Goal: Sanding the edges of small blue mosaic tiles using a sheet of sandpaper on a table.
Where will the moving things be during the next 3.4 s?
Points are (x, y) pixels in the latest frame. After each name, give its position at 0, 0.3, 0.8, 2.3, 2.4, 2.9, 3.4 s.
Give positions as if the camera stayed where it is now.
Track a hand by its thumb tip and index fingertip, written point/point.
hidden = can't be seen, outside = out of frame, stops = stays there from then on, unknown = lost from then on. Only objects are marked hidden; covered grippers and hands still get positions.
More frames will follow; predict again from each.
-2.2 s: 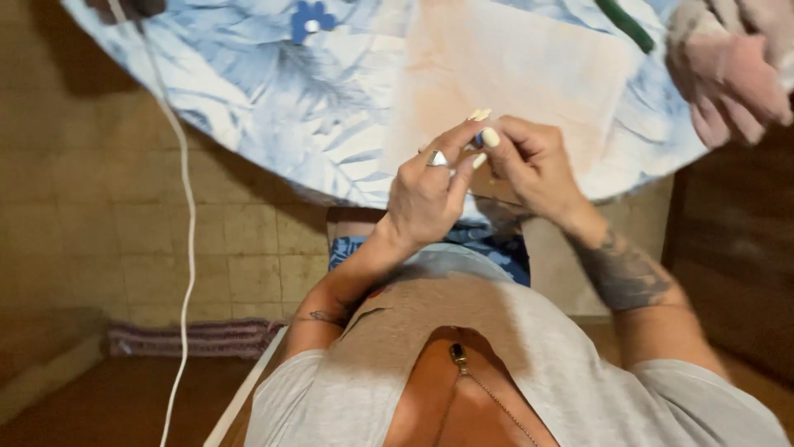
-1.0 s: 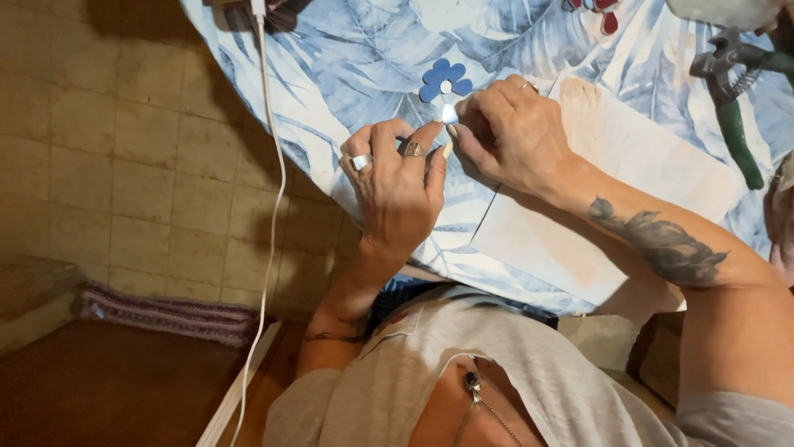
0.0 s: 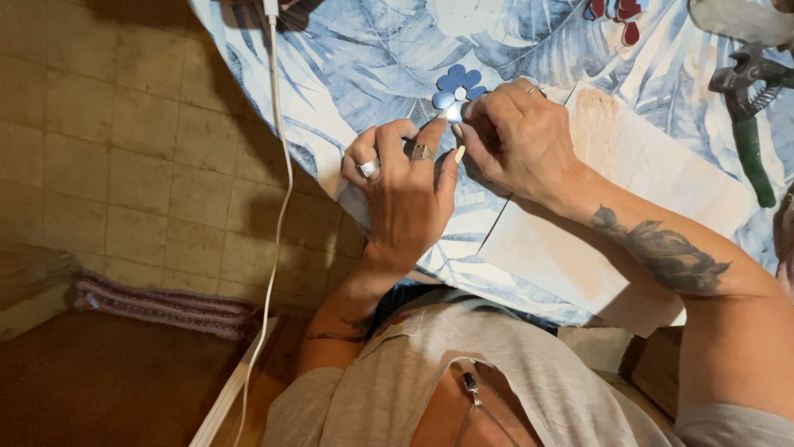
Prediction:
small blue petal-shaped tile: hidden hidden hidden hidden hidden (615, 265) (671, 295)
left hand: (457, 150)/(443, 122) (456, 150)/(442, 120) (452, 152)/(446, 128) (487, 199)/(486, 175) (511, 222)/(513, 197) (598, 283)/(611, 248) (664, 301)/(680, 294)
right hand: (465, 123)/(479, 117) (462, 121)/(479, 117) (518, 109)/(514, 111) unknown

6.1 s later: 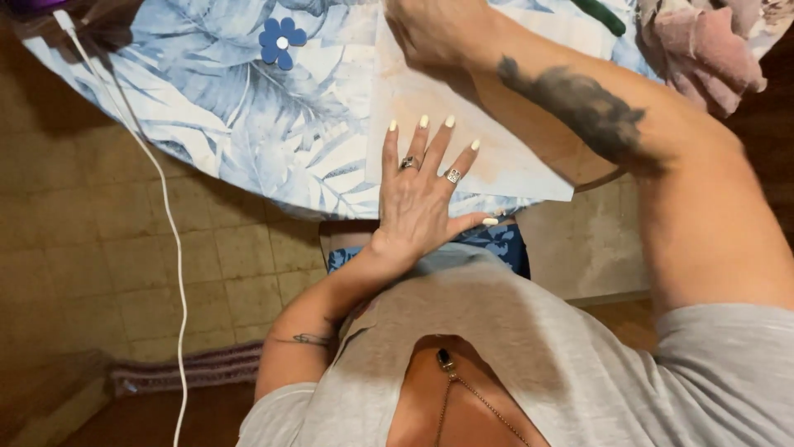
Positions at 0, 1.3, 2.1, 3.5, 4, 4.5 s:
small blue petal-shaped tile: hidden (531, 138) hidden hidden hidden (519, 149)
left hand: (490, 218)/(476, 143) (511, 157)/(526, 140) (508, 158)/(513, 136) (502, 211)/(485, 146) (500, 194)/(489, 140) (508, 159)/(514, 138)

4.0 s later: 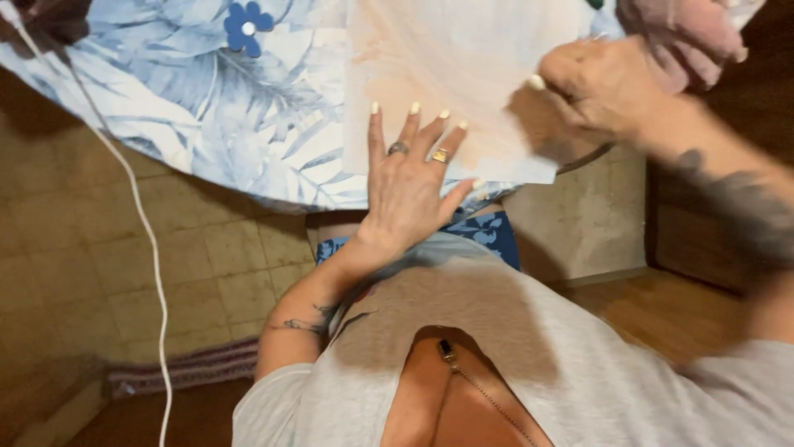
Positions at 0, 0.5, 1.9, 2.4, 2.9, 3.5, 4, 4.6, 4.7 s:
small blue petal-shaped tile: hidden (493, 133) hidden hidden hidden (477, 85) (477, 91) hidden hidden
left hand: (478, 180)/(465, 126) (482, 144)/(487, 122) (471, 197)/(449, 119) (473, 202)/(448, 120) (472, 203)/(450, 118) (450, 128)/(434, 72) (474, 108)/(471, 81) (444, 178)/(434, 123) (443, 176)/(436, 121)
right hand: (536, 82)/(567, 93) (497, 115)/(507, 146) (471, 111)/(475, 104) (506, 129)/(510, 124) (384, 31)/(418, 44) (478, 77)/(489, 104) (475, 77)/(496, 112) (376, 23)/(388, 39) outside/(374, 4)

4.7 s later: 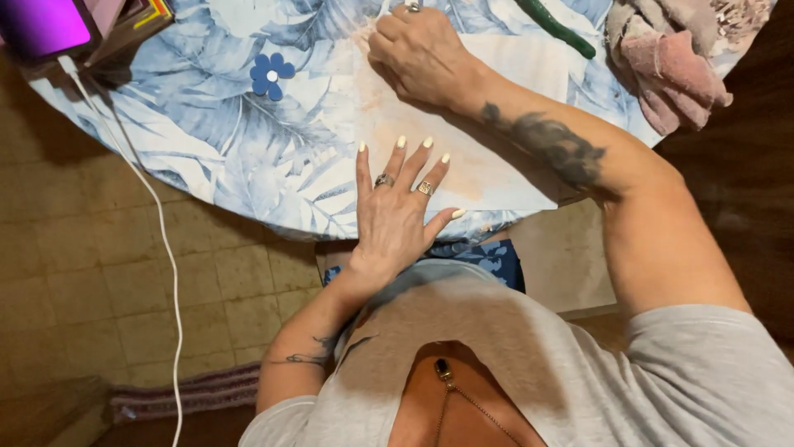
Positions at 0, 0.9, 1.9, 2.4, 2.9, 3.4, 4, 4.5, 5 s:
left hand: (455, 210)/(448, 159) (466, 225)/(445, 162) (463, 185)/(454, 151) (449, 202)/(441, 161) (465, 219)/(442, 158) (466, 211)/(443, 161) (473, 170)/(473, 148) (456, 212)/(443, 170) (460, 223)/(441, 171)
right hand: (367, 49)/(392, 56) (489, 153)/(498, 145) (522, 153)/(537, 154) (373, 58)/(387, 57) (444, 110)/(462, 124) (563, 132)/(556, 123) (477, 149)/(486, 166) (421, 117)/(429, 121) (530, 157)/(542, 161)

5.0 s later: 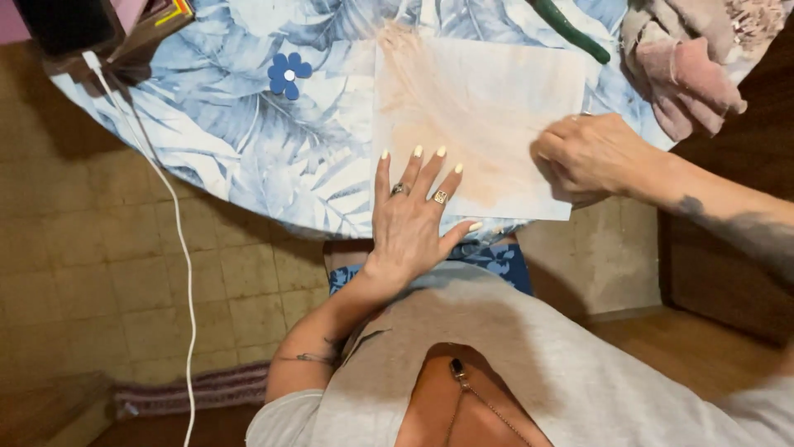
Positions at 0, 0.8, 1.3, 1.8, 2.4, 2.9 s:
left hand: (476, 222)/(458, 170) (484, 227)/(461, 169) (485, 225)/(462, 167) (487, 233)/(462, 170) stops
right hand: (547, 157)/(559, 161) (532, 134)/(544, 150) (529, 143)/(529, 154) (509, 155)/(522, 156) (469, 113)/(481, 127) (418, 47)/(432, 55)

